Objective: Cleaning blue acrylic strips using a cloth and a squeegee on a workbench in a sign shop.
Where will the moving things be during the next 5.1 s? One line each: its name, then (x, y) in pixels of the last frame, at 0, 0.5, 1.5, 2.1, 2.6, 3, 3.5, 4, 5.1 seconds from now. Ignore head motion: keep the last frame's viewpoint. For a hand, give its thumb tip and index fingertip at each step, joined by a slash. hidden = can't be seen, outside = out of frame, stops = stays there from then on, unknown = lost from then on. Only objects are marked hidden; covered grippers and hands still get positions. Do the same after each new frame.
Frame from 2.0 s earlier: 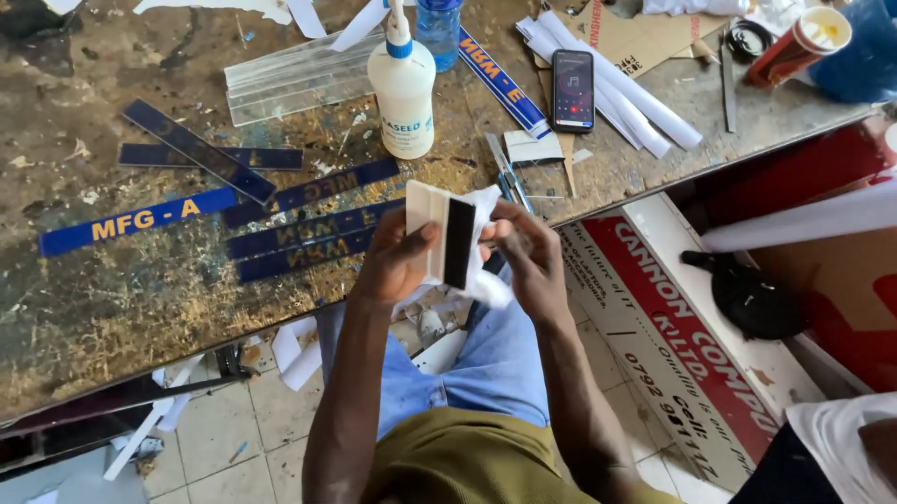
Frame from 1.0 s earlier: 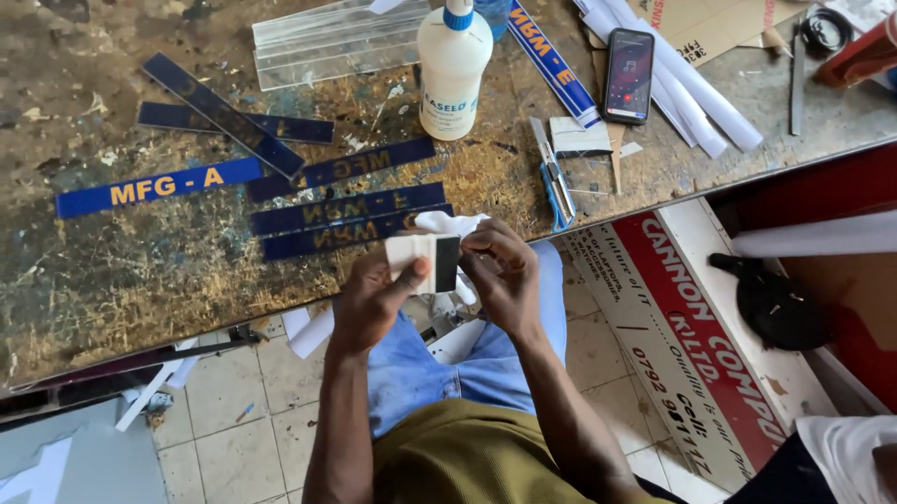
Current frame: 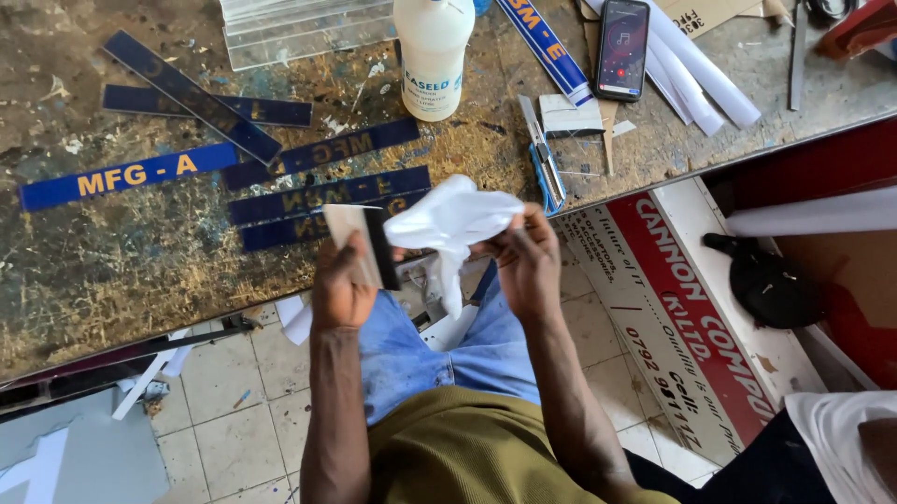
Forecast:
white squeegee with black felt edge: (362, 246) (175, 235) (331, 225) (370, 252) (343, 215) (366, 214) (378, 201) (385, 194) (436, 210)
white cloth: (451, 224) (406, 244) (455, 237) (422, 248) (438, 205) (392, 205) (393, 192) (399, 195) (465, 206)
left hand: (357, 236)/(363, 225) (180, 257)/(193, 234) (317, 230)/(329, 215) (367, 241)/(364, 223) (332, 212)/(336, 192) (373, 204)/(383, 216) (369, 158)/(401, 196) (386, 159)/(398, 198) (437, 180)/(436, 237)
right hand: (517, 217)/(509, 214) (633, 200)/(634, 204) (567, 178)/(557, 154) (438, 257)/(468, 157) (456, 217)/(464, 172) (411, 186)/(382, 180) (391, 152)/(377, 172) (407, 154)/(394, 179) (470, 203)/(448, 209)

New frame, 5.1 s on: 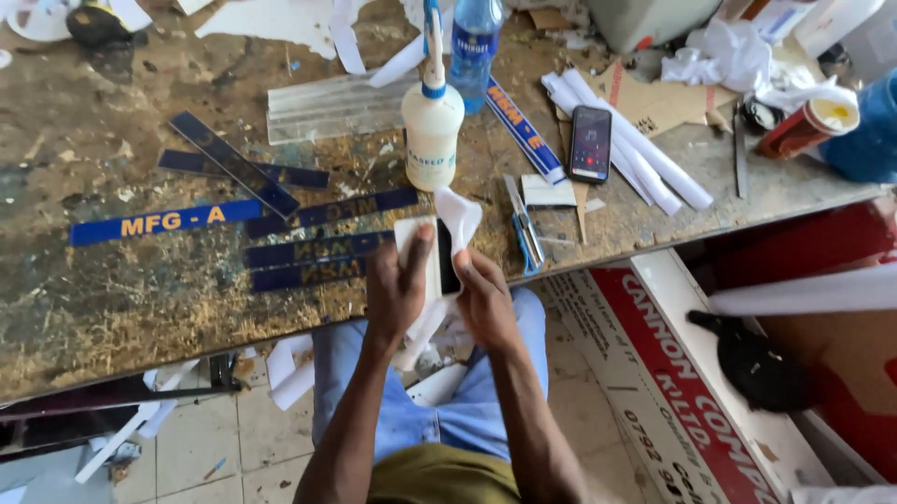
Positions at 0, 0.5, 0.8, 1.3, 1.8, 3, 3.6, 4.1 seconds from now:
white squeegee with black felt edge: (428, 256) (428, 262) (422, 284) (335, 274) (344, 282) (316, 248) (417, 245) (440, 249)
white cloth: (451, 252) (440, 246) (427, 243) (475, 193) (468, 214) stops
left hand: (429, 228)/(425, 278) (429, 237)/(423, 291) (425, 266)/(424, 313) (309, 271)/(327, 278) (357, 289)/(361, 273) (322, 291)/(306, 256) (331, 285)/(310, 253) (330, 288)/(308, 257)
right hand: (458, 253)/(438, 258) (448, 235)/(443, 261) (437, 241)/(424, 262) (526, 102)/(525, 120) (368, 308)/(354, 265) (311, 265)/(318, 225) (404, 245)/(423, 219) (424, 246)/(444, 219)

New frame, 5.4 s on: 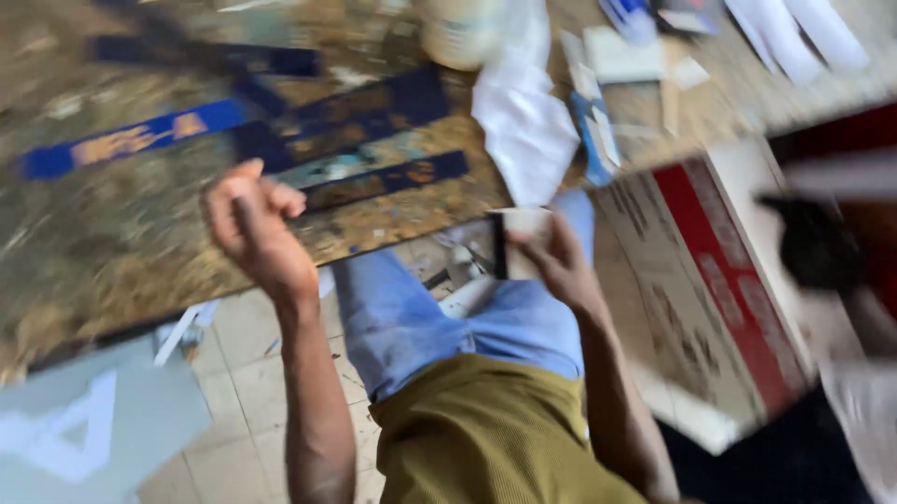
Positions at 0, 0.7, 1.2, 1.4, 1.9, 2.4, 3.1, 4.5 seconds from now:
white squeegee with black felt edge: (521, 242) (479, 233) (464, 206) (471, 210) (413, 181) (454, 170) (504, 184) (545, 214)
left hand: (235, 183)/(254, 168) (383, 218)/(392, 198) (387, 215)/(367, 179) (400, 212)/(369, 176) (388, 220)/(368, 177) (394, 223)/(374, 178) (385, 221)/(368, 173) (477, 202)/(475, 200)
right hand: (515, 236)/(523, 217) (474, 219)/(485, 181) (454, 192)/(459, 173) (455, 194)/(479, 154) (402, 165)/(400, 143) (443, 159)/(432, 139) (487, 163)/(499, 144) (550, 187)/(557, 177)

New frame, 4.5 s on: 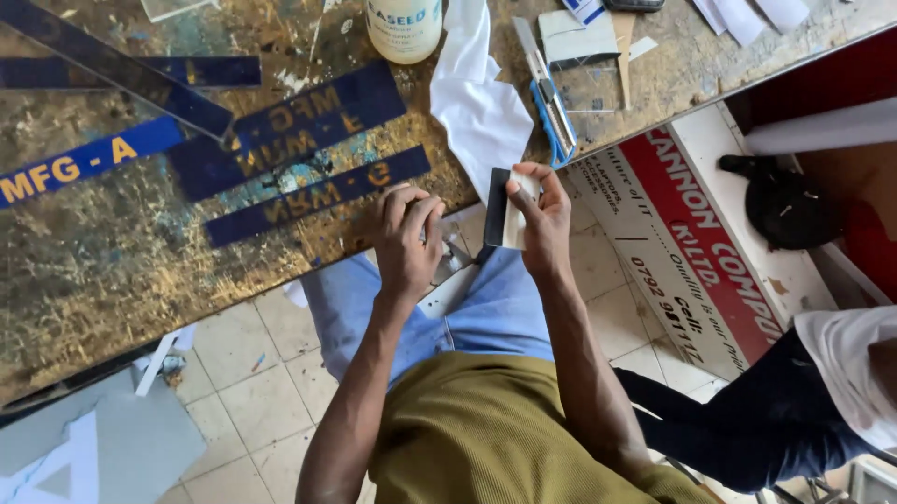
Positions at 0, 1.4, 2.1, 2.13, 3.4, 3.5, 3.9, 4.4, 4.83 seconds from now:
white squeegee with black felt edge: (512, 209) (504, 219) (447, 196) (449, 197) (488, 206) (478, 215) (453, 254) (428, 204) (443, 145)
left hand: (440, 203)/(439, 201) (441, 264)/(446, 257) (417, 159)/(407, 166) (419, 160)/(407, 166) (432, 147)/(408, 154) (412, 143)/(405, 156) (365, 163)/(382, 151) (226, 252)/(227, 242) (222, 233)/(211, 227)
right hand: (514, 181)/(520, 169) (501, 193)/(513, 174) (438, 175)/(443, 158) (439, 176)/(444, 158) (490, 189)/(515, 166) (477, 209)/(508, 170) (449, 254)/(464, 215) (425, 209)/(443, 178) (434, 143)/(442, 106)

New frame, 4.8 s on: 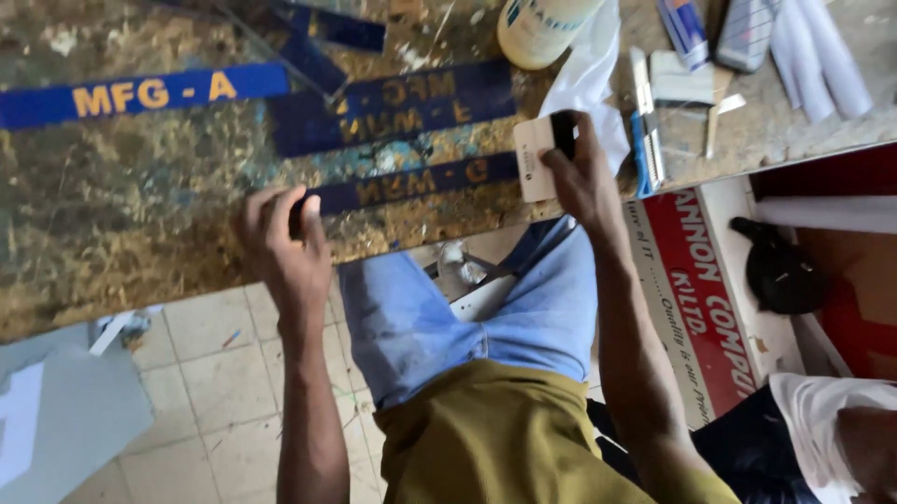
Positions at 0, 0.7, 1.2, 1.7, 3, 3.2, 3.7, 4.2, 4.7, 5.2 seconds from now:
white squeegee with black felt edge: (545, 155) (461, 168) (516, 172) (388, 188) (312, 207) (325, 207) (381, 226) (471, 213) (507, 182) (328, 203)
left hand: (311, 198)/(302, 190) (310, 195)/(297, 187) (290, 200)/(288, 185) (282, 203)/(283, 184) (275, 203)/(280, 191) (269, 204)/(277, 190) (366, 253)/(369, 276) (498, 273)/(498, 267) (347, 238)/(325, 204) (282, 246)/(239, 195)
right hand: (539, 151)/(552, 118) (451, 168)/(467, 143) (503, 171)/(523, 131) (378, 190)/(379, 147) (302, 208)/(294, 166) (315, 205)/(310, 166) (371, 210)/(363, 185) (478, 223)/(480, 206) (513, 173)/(515, 134) (309, 200)/(311, 162)

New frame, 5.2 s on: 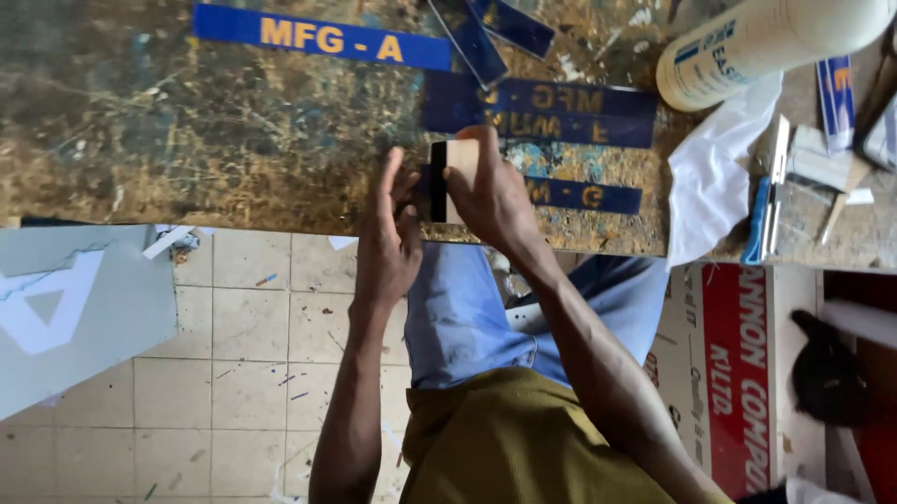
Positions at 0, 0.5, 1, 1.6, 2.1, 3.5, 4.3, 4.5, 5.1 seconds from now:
white squeegee with black felt edge: (454, 181) (486, 200) (471, 233) (536, 276) (621, 205) (434, 155) (596, 201) (569, 195) (478, 200)
left hand: (405, 209)/(392, 151) (453, 238)/(455, 232) (446, 233)/(453, 262) (413, 244)/(403, 209) (424, 209)/(432, 176) (395, 219)/(388, 179) (411, 178)/(424, 147) (432, 142)/(441, 125) (442, 165)/(449, 130)
right hand: (439, 173)/(452, 139) (477, 195)/(493, 150) (457, 218)/(464, 188) (541, 266)/(543, 228) (614, 185)/(638, 162) (424, 135)/(436, 110) (575, 189)/(604, 160) (551, 184)/(575, 158) (474, 192)/(487, 161)

